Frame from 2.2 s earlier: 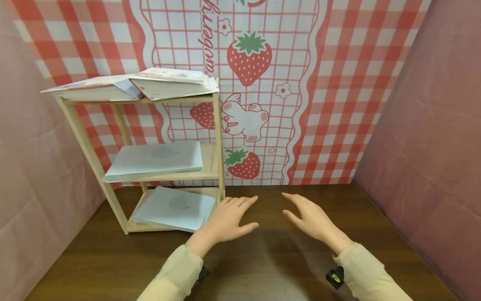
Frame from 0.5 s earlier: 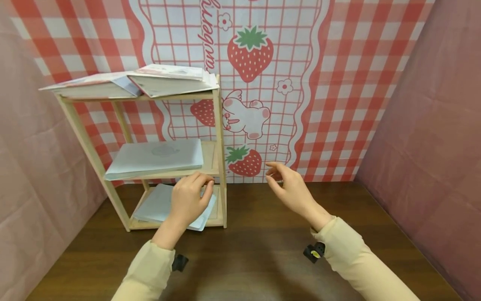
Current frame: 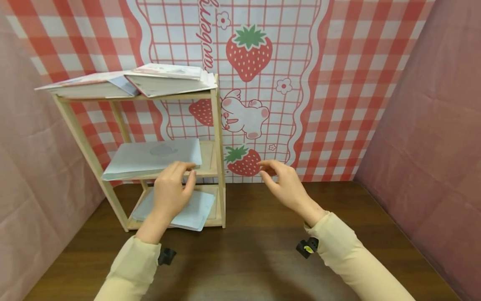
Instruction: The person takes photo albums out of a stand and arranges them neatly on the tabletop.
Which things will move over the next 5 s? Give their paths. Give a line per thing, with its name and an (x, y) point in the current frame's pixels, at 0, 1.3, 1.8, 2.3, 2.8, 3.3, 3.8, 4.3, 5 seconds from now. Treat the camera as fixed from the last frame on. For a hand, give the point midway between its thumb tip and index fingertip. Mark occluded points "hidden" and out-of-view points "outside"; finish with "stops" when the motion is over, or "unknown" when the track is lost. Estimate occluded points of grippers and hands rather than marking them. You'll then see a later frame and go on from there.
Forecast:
left hand: (200, 169) (166, 131) (162, 116) (163, 110) (162, 109) (164, 107) (161, 105) (162, 104) (167, 109)
right hand: (262, 168) (248, 152) (246, 132) (234, 114) (220, 108) (219, 97) (219, 93) (219, 93) (228, 94)

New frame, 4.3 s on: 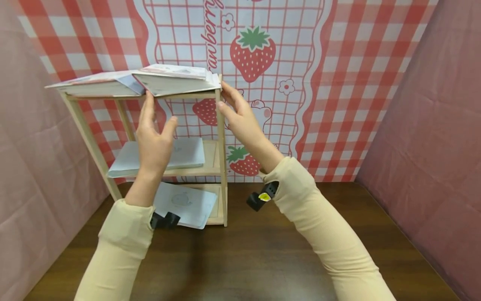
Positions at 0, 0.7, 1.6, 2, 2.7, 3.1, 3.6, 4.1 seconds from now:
white illustrated photo album: (177, 79) (181, 81) (185, 82) (185, 83) (184, 84) (186, 84) stops
left hand: (168, 104) (173, 108) (170, 104) (170, 105) (168, 109) (167, 110) (164, 105) (158, 105)
right hand: (224, 93) (232, 94) (239, 92) (241, 94) (243, 92) (243, 91) (237, 96) (240, 101)

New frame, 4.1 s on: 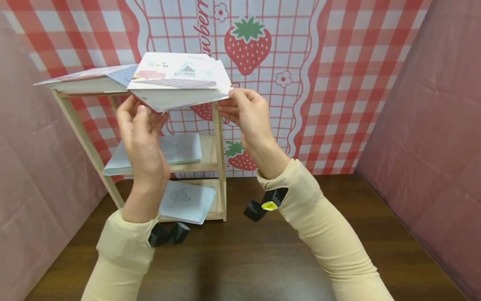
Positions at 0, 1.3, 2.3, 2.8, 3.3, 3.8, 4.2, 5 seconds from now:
white illustrated photo album: (180, 77) (185, 83) (192, 87) (195, 88) (202, 89) (213, 92) (224, 97) (237, 106)
left hand: (148, 101) (149, 111) (161, 124) (169, 127) (177, 125) (188, 128) (198, 132) (214, 138)
right hand: (233, 95) (234, 104) (241, 115) (244, 119) (249, 123) (256, 128) (262, 133) (270, 141)

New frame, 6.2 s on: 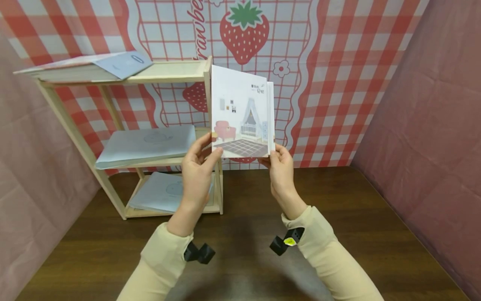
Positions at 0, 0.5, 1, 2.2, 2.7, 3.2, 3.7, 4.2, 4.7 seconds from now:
white illustrated photo album: (243, 114) (243, 119) (244, 126) (247, 142) (248, 151) (250, 155) (253, 161) (252, 167) (251, 171)
left hand: (221, 140) (223, 143) (225, 147) (230, 156) (232, 162) (233, 166) (235, 170) (238, 175) (239, 182)
right hand: (272, 146) (273, 151) (274, 154) (278, 164) (280, 169) (282, 173) (284, 177) (282, 182) (281, 185)

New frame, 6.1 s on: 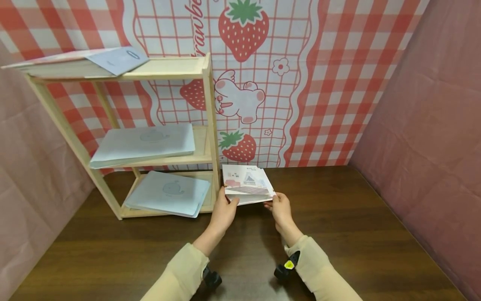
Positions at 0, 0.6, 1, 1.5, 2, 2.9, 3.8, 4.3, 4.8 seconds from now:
left hand: (235, 189) (235, 194) (236, 196) (237, 198) (237, 200) (236, 201) (237, 202) (234, 206) (235, 206)
right hand: (276, 194) (274, 198) (274, 202) (273, 205) (270, 206) (266, 209) stops

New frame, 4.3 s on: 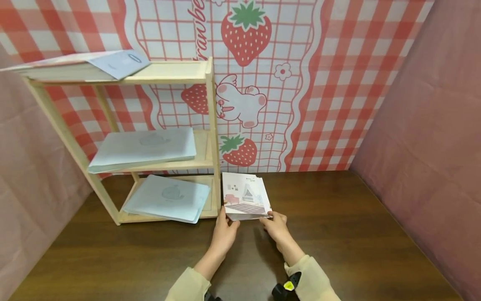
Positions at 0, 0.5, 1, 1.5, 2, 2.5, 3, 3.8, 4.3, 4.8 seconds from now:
left hand: (235, 211) (236, 211) (235, 212) (234, 213) (233, 213) (234, 214) (238, 209) (220, 187) (201, 174) (190, 165)
right hand: (268, 215) (268, 216) (269, 216) (269, 216) (269, 216) (271, 215) (269, 205) (264, 189) (262, 176) (254, 171)

